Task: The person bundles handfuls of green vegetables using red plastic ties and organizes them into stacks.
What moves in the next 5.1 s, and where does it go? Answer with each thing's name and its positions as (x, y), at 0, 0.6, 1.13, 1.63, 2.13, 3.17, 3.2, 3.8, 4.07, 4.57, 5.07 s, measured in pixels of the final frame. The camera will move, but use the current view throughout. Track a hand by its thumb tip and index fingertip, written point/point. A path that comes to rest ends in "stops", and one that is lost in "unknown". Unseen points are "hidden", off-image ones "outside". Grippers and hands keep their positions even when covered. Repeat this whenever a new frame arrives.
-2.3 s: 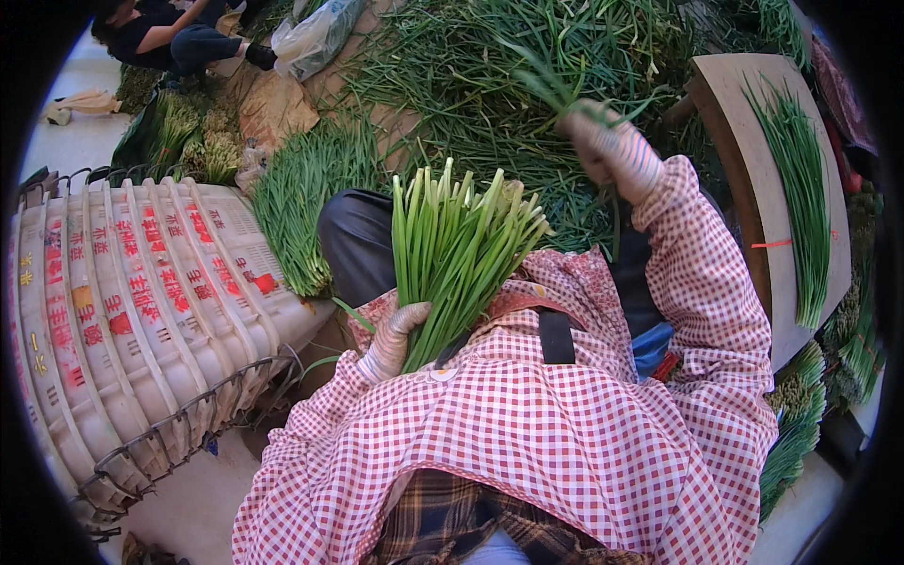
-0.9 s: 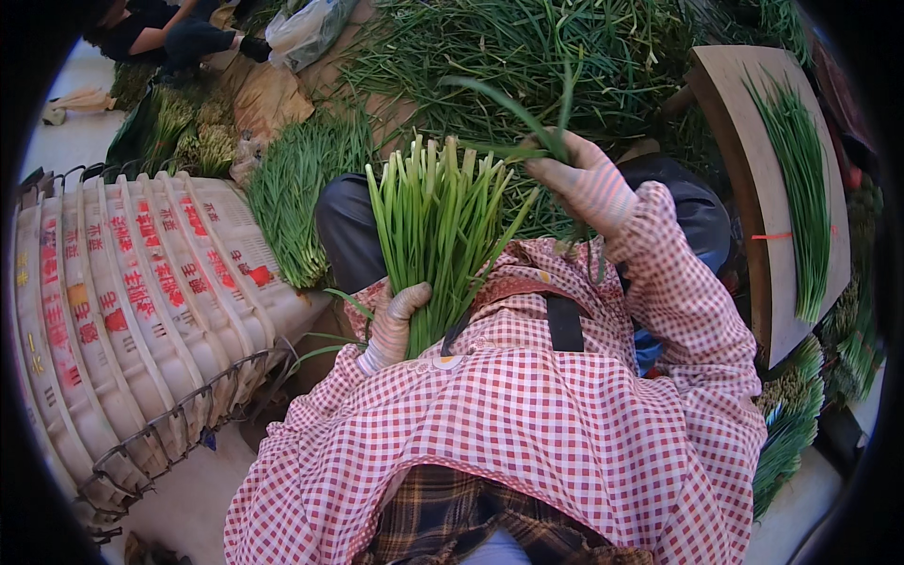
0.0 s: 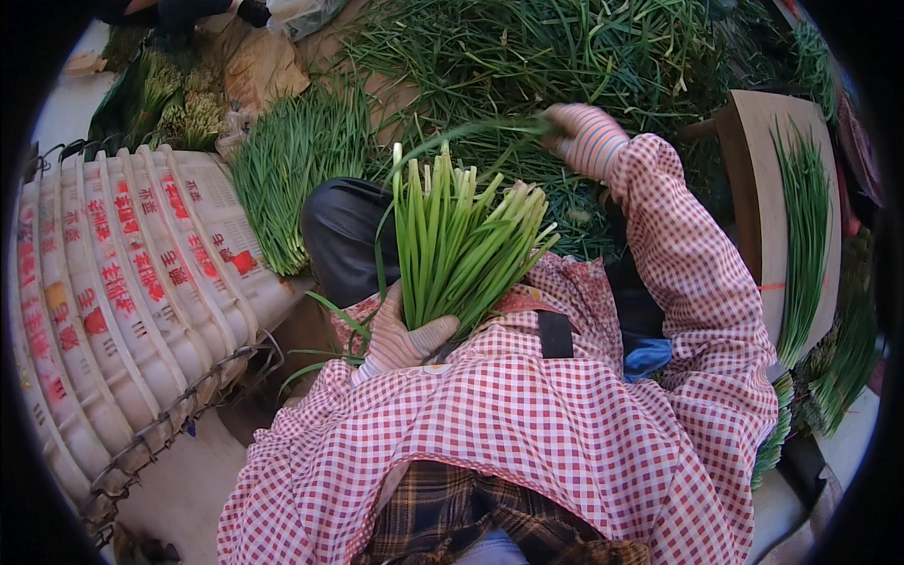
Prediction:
bunch of green chives: (455, 254) (469, 258) (478, 266) (471, 263) (447, 252) (520, 250) (520, 250) (576, 251) (594, 145) (626, 86) (460, 200)
left hand: (455, 321)/(432, 271) (468, 324)/(446, 267) (471, 331)/(455, 272) (466, 329)/(451, 270) (439, 342)/(440, 262) (538, 285)/(514, 162) (542, 281)/(520, 165) (561, 290)/(578, 188) (388, 218)/(348, 156) (646, 277)/(682, 262) (434, 220)/(506, 210)
right hand: (545, 143)/(542, 122) (497, 206)/(490, 199) (490, 191)/(471, 178) (533, 104)/(528, 97) (491, 155)/(446, 179) (559, 162)/(522, 157) (555, 159)/(521, 152) (640, 172)/(637, 149) (747, 81)/(758, 72) outside (459, 392)/(424, 371)

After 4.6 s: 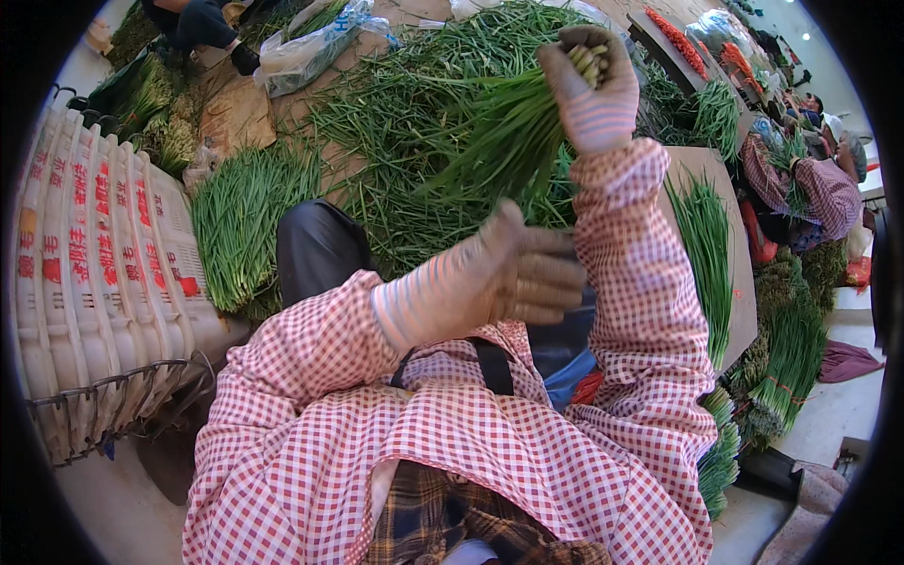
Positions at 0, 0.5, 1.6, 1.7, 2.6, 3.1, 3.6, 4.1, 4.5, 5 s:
bunch of green chives: (516, 127) (398, 212) (706, 190) (700, 193) (539, 86) (507, 95) (480, 80) (499, 96) (493, 88) (459, 59)
left hand: (522, 207)/(570, 249) (376, 229)/(431, 230) (715, 215)/(713, 203) (710, 224)/(713, 202) (546, 64)/(560, 52) (505, 50)/(524, 58) (448, 32)/(481, 33) (496, 46)/(518, 54) (495, 43)/(509, 48) (445, 12)/(471, 13)
right hand: (532, 64)/(551, 47) (388, 385)/(358, 357) (710, 162)/(713, 152) (715, 158)/(714, 150) (675, 254)/(687, 201) (635, 236)/(657, 206) (609, 252)/(631, 241) (582, 182)/(603, 152) (565, 177)/(580, 154) (544, 217)/(575, 166)

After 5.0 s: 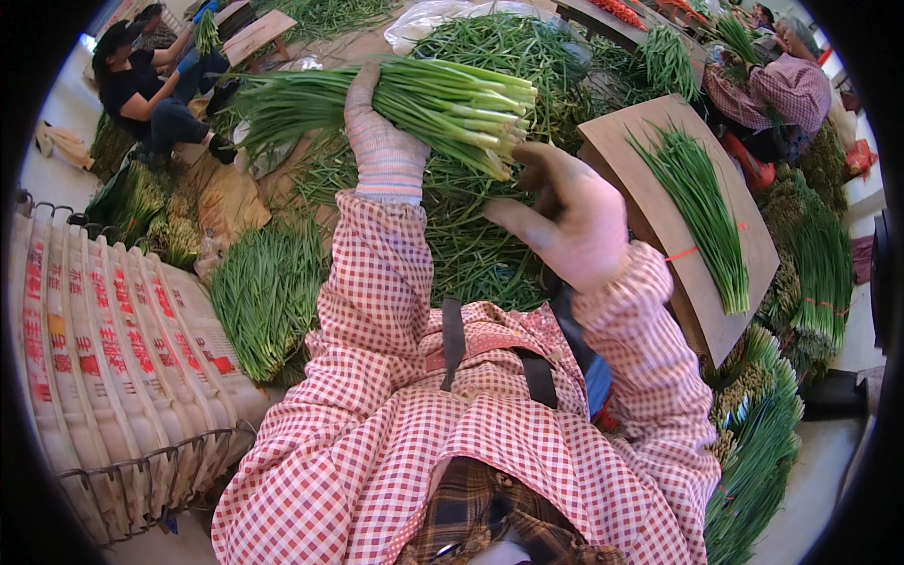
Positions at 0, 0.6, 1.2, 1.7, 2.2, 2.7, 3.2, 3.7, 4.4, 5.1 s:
bunch of green chives: (395, 102) (355, 144) (365, 168) (373, 168) (370, 180) (386, 175) (318, 184) (382, 197) (320, 168) (321, 155)
left hand: (368, 66)/(393, 58) (305, 120)/(337, 93) (323, 137)/(355, 107) (327, 142)/(355, 104) (330, 153)/(354, 114) (346, 149)/(372, 119) (276, 161)/(305, 116) (339, 153)/(376, 111) (282, 149)/(328, 94) (280, 136)/(312, 108)
right hand: (500, 216)/(518, 161) (564, 334)/(564, 299) (540, 279)/(537, 268) (454, 222)/(464, 198) (449, 240)/(464, 211) (470, 218)/(474, 201) (613, 350)/(608, 326) (463, 236)/(460, 201) (582, 307)/(576, 250) (583, 332)/(585, 312)

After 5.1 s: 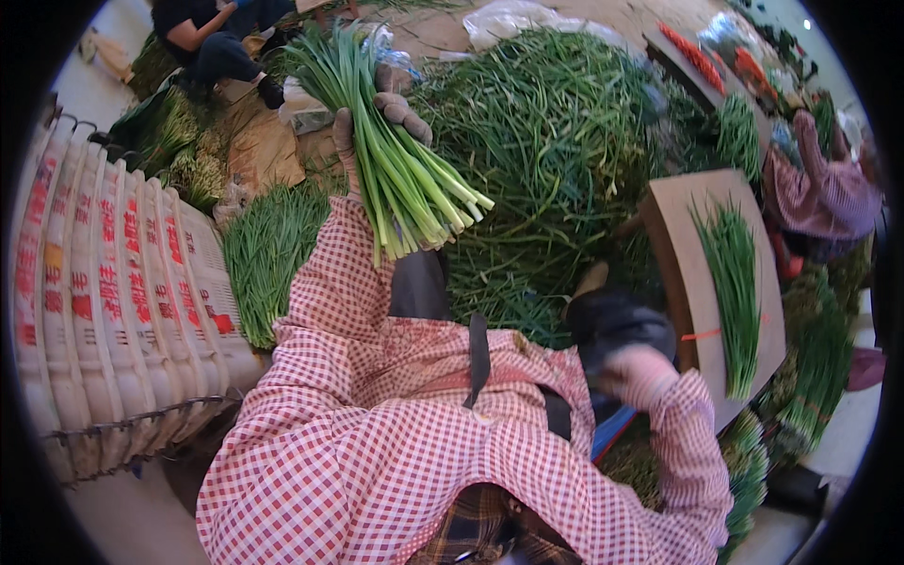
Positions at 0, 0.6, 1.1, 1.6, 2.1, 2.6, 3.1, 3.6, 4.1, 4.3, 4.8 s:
bunch of green chives: (384, 148) (487, 119) (557, 107) (609, 261) (733, 250) (722, 281) (721, 275) (731, 272) (724, 266) stops
single chive stalk: hidden hidden hidden hidden hidden hidden hidden hidden hidden (571, 258) (589, 250)
left hand: (340, 114)/(386, 93) (528, 157)/(534, 147) (562, 164)/(577, 143) (608, 220)/(629, 229) (736, 128)/(728, 129) (677, 346)/(691, 335) (672, 358)/(685, 347) (561, 356)/(578, 348) (513, 327)/(527, 310) (513, 323)/(520, 307) (557, 242)/(555, 208)
right hand: (601, 385)/(606, 364) (510, 276)/(555, 194) (566, 234)/(591, 169) (642, 376)/(665, 324) (737, 372)/(761, 340) (729, 377)/(754, 346) (724, 359)/(747, 327) (742, 307)/(765, 277) (581, 237)/(591, 247) (581, 238)/(589, 247) (589, 204)/(587, 201)

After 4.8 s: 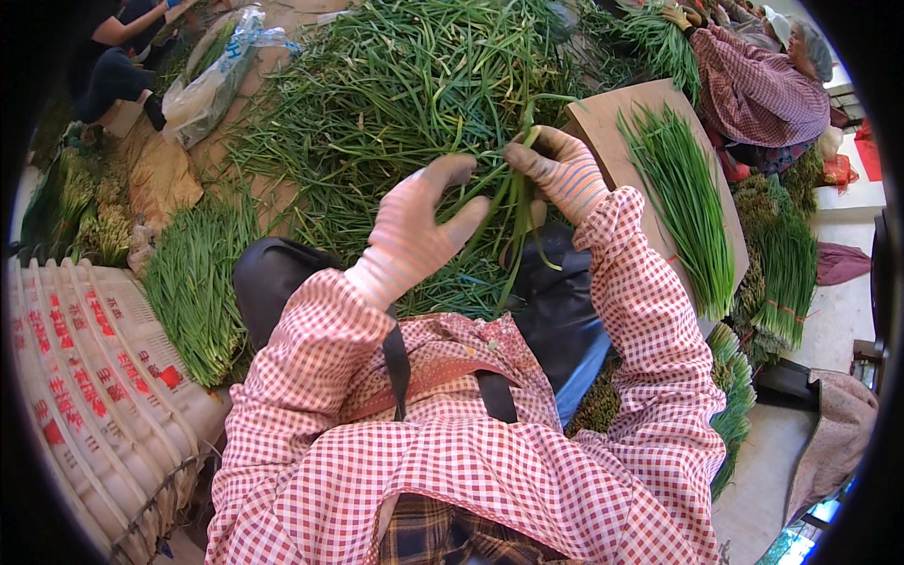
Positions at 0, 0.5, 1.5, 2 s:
single chive stalk: (520, 198) (441, 238) (641, 162) (673, 193)
left hand: (475, 209)/(466, 168) (446, 230)/(452, 226) (380, 153)/(381, 141) (201, 241)/(198, 230)
right hand: (508, 155)/(506, 149) (497, 125)/(494, 126) (704, 202)/(702, 194) (734, 254)/(742, 250)

